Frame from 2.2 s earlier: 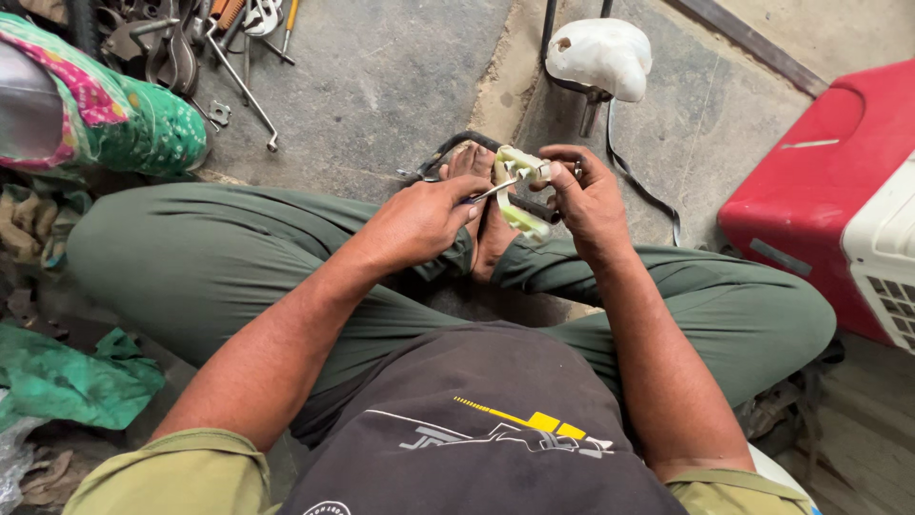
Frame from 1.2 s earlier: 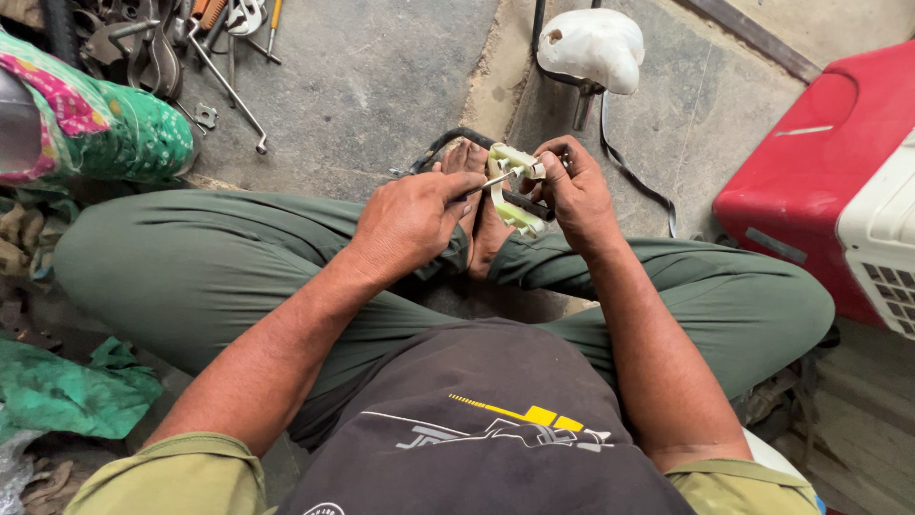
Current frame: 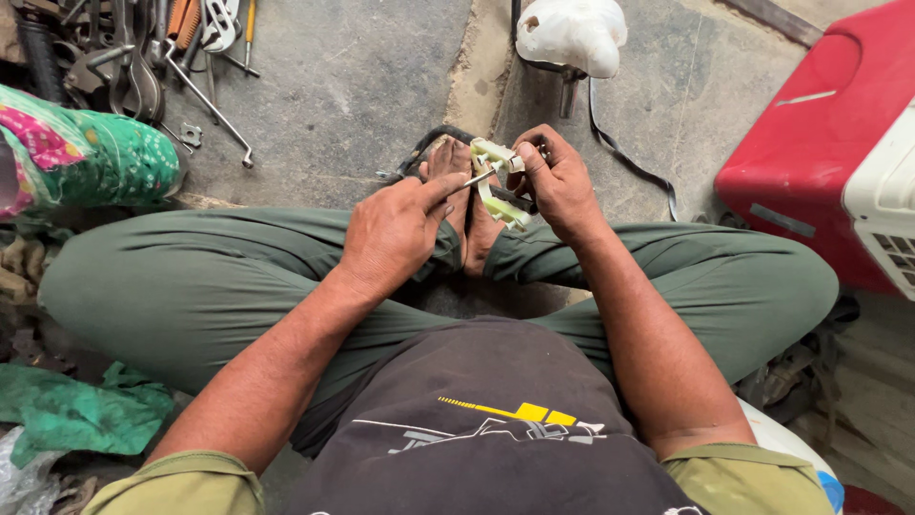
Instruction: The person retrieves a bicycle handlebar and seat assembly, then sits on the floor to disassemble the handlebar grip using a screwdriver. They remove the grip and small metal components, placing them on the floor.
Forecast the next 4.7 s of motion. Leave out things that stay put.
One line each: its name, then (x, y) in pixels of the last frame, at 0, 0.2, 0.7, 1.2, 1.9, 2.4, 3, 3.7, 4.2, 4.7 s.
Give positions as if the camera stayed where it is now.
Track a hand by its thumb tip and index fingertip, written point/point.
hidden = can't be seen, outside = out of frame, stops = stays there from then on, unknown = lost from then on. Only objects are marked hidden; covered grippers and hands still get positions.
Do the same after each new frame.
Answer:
pale green and white plastic handlebar cover: (492, 182) (491, 182) (491, 182) (490, 181) (495, 168) (495, 161) (499, 158) (504, 153) stops
purple-handled screwdriver: (469, 182) (461, 186) (468, 179) (466, 181) (457, 158) (457, 153) (462, 154) (471, 149) (475, 145) (483, 142)
small metal wrench: (539, 150) (540, 150) (539, 150) (537, 147) (536, 142) (530, 130) (534, 123) hidden hidden (537, 164)
left hand: (450, 204)/(462, 178) (447, 208)/(458, 180) (447, 203)/(456, 175) (454, 199)/(462, 175) (435, 183)/(444, 154) (442, 179)/(436, 164) (447, 177)/(442, 156) (452, 169)/(470, 133) (460, 160)/(473, 131) (470, 155)/(477, 133)
right hand: (521, 145)/(514, 154) (521, 147)/(515, 157) (520, 145)/(515, 154) (519, 142)/(518, 162) (535, 160)/(527, 147) (520, 149)/(525, 153) (524, 151)/(525, 145) (504, 151)/(497, 133) (544, 82)/(542, 75) (524, 154)/(522, 140)

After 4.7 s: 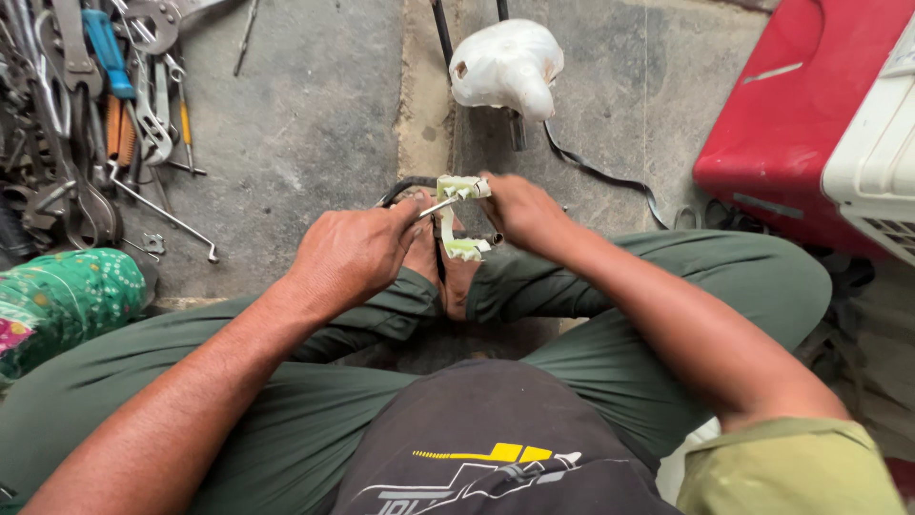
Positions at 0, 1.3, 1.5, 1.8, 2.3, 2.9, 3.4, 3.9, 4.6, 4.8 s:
pale green and white plastic handlebar cover: (453, 216) (453, 216) (453, 216) (453, 216) (453, 216) (453, 240) (453, 258) (429, 279) (410, 311) (417, 320)
purple-handled screwdriver: (429, 210) (423, 210) (421, 210) (420, 210) (417, 212) (422, 203) (431, 221) (413, 224) (358, 227) (364, 232)
small metal wrench: (490, 217) (474, 201) (477, 203) (474, 202) (468, 199) (461, 195) stops
left hand: (418, 228)/(422, 200) (412, 229)/(410, 208) (410, 229)/(403, 212) (409, 229)/(410, 206) (402, 233)/(397, 216) (445, 227)/(433, 210) (445, 228)/(434, 218) (422, 239)/(412, 222) (405, 252)/(420, 239) (416, 260)/(420, 245)
right hand: (481, 199)/(476, 185) (476, 163)/(480, 186) (478, 186)/(474, 178) (476, 165)/(476, 176) (474, 171)/(470, 168) (477, 208)/(467, 200) (472, 221)/(466, 205) (522, 196)/(506, 185) (459, 272)/(456, 257) (453, 280)/(456, 267)

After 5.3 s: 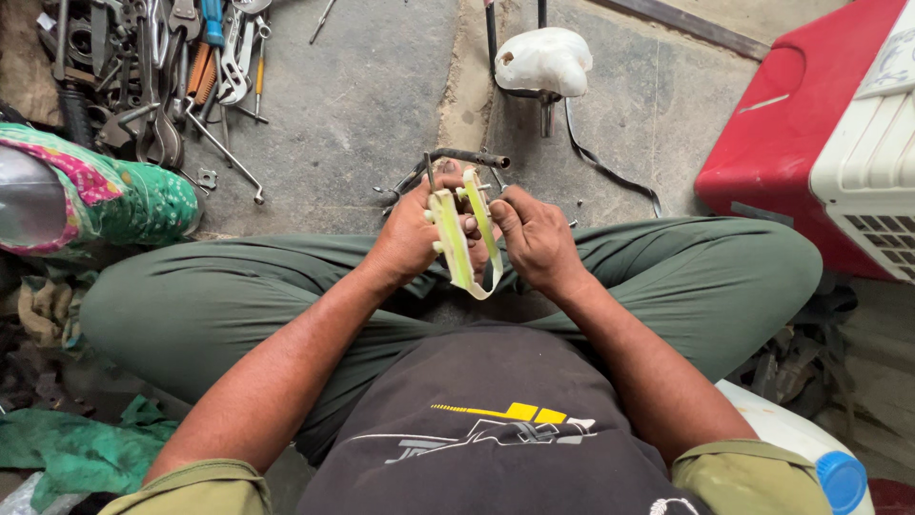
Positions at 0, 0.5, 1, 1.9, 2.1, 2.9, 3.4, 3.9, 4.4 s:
purple-handled screwdriver: (430, 173) (432, 174) (435, 178) (434, 179) (438, 186) (440, 194) stops

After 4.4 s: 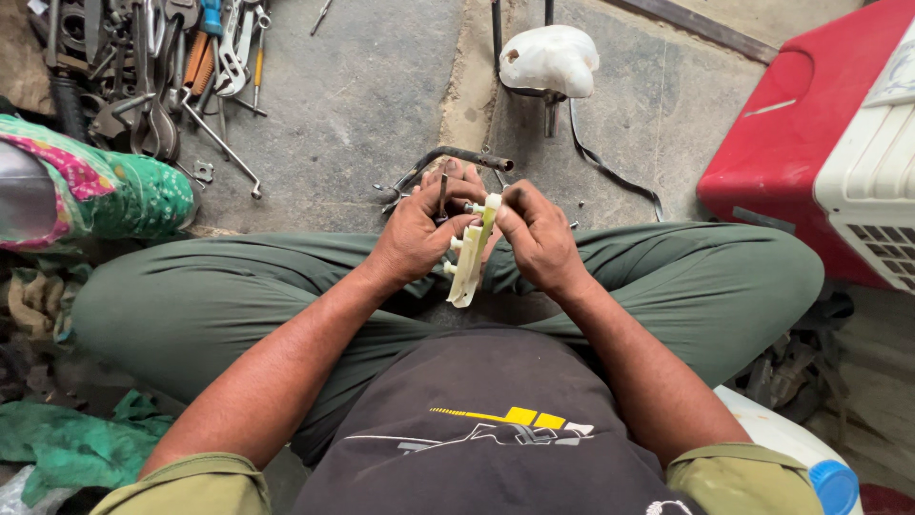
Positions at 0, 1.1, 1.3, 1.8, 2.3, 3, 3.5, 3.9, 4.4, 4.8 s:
pale green and white plastic handlebar cover: (472, 249) (477, 250) (481, 246) (489, 241) (487, 243) (473, 253) (469, 251) (472, 250) (473, 251) (470, 243)
left hand: (476, 219)/(476, 202) (455, 193)/(454, 200) (439, 189)/(443, 188) (474, 218)/(472, 209) (467, 215)/(465, 214) (463, 212)/(471, 215) (464, 201)/(452, 160) (467, 203)/(464, 173) (458, 203)/(462, 223) (464, 210)/(465, 219)
right hand: (499, 204)/(502, 211) (486, 216)/(485, 203) (494, 209)/(496, 199) (507, 200)/(502, 192) (492, 212)/(493, 195) (481, 222)/(486, 203) stops

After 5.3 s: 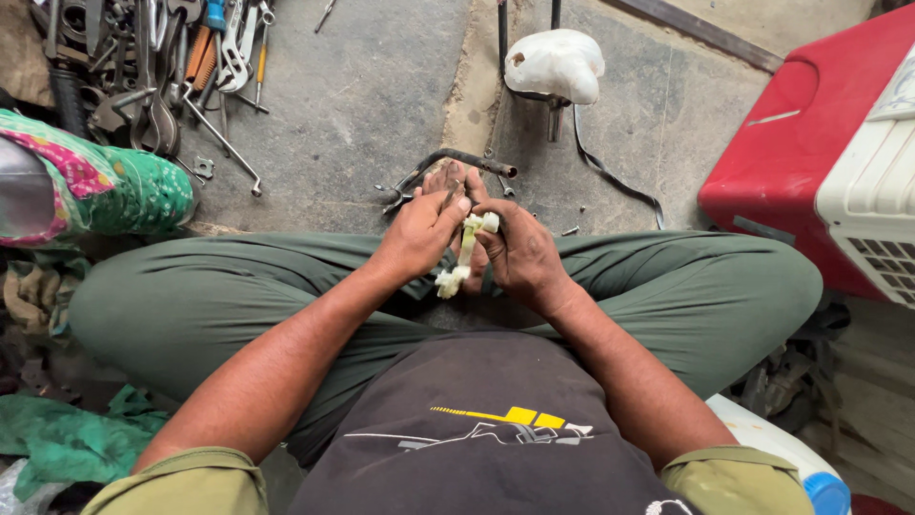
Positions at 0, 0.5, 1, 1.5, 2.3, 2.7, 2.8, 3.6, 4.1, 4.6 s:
pale green and white plastic handlebar cover: (465, 253) (487, 183) (491, 185) (687, 112) (611, 126) stops
purple-handled screwdriver: hidden (430, 196) (419, 207) (409, 217) (423, 238) (425, 216) (423, 212) (433, 203) (436, 203) (428, 196)
long metal bolt: hidden hidden hidden (436, 183) (458, 199) (469, 198) (469, 203) (471, 211) (473, 213) (468, 205)
left hand: (461, 203)/(463, 215) (454, 198)/(452, 194) (454, 193)/(462, 197) (420, 170)/(420, 180) (450, 209)/(457, 204) (459, 205)/(459, 203) (459, 206)/(457, 206) (460, 215)/(453, 216) (462, 216)/(455, 218) (458, 208)/(452, 210)
right hand: (478, 231)/(481, 206) (475, 237)/(492, 196) (470, 229)/(476, 204) (628, 142)/(642, 135) (633, 149)/(622, 126) (554, 181)/(545, 164) (535, 190)/(526, 182) (497, 201)/(496, 181) (489, 206)/(485, 195) (495, 202)/(485, 192)

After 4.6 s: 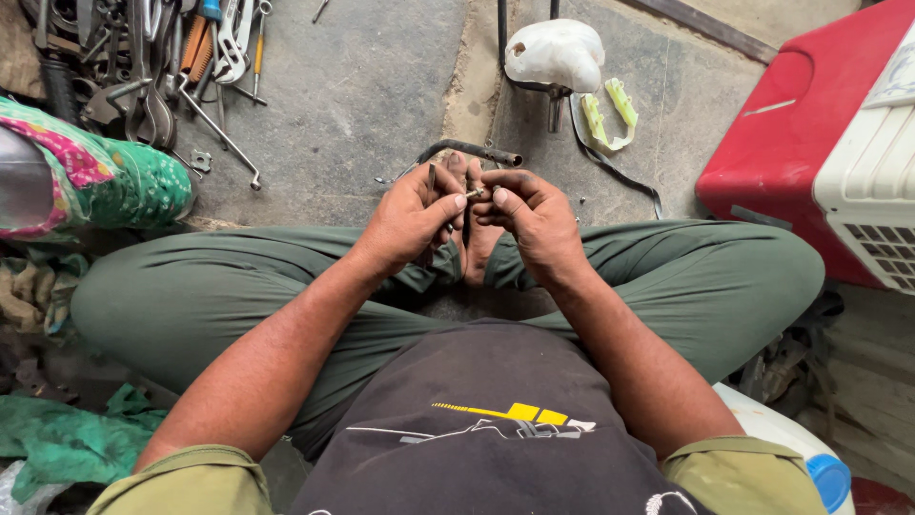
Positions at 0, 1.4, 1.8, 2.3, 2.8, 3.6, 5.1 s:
purple-handled screwdriver: (432, 186) (435, 184) (433, 198) (429, 216) (426, 233) (429, 238) hidden
long metal bolt: (472, 195) (468, 204) (481, 209) (472, 212) (518, 185) hidden hidden
long metal bolt: hidden hidden hidden hidden (457, 212) (471, 205) (501, 221)
left hand: (462, 198)/(456, 200) (457, 203)/(449, 207) (463, 208)/(457, 200) (464, 210)/(458, 204) (451, 201)/(457, 190) (468, 211)/(467, 201) (492, 225)/(489, 219)
right hand: (499, 191)/(489, 182) (480, 209)/(480, 200) (494, 193)/(491, 200) (482, 194)/(474, 188) (543, 172)/(532, 172) (573, 199)/(569, 191) (513, 219)/(517, 218)

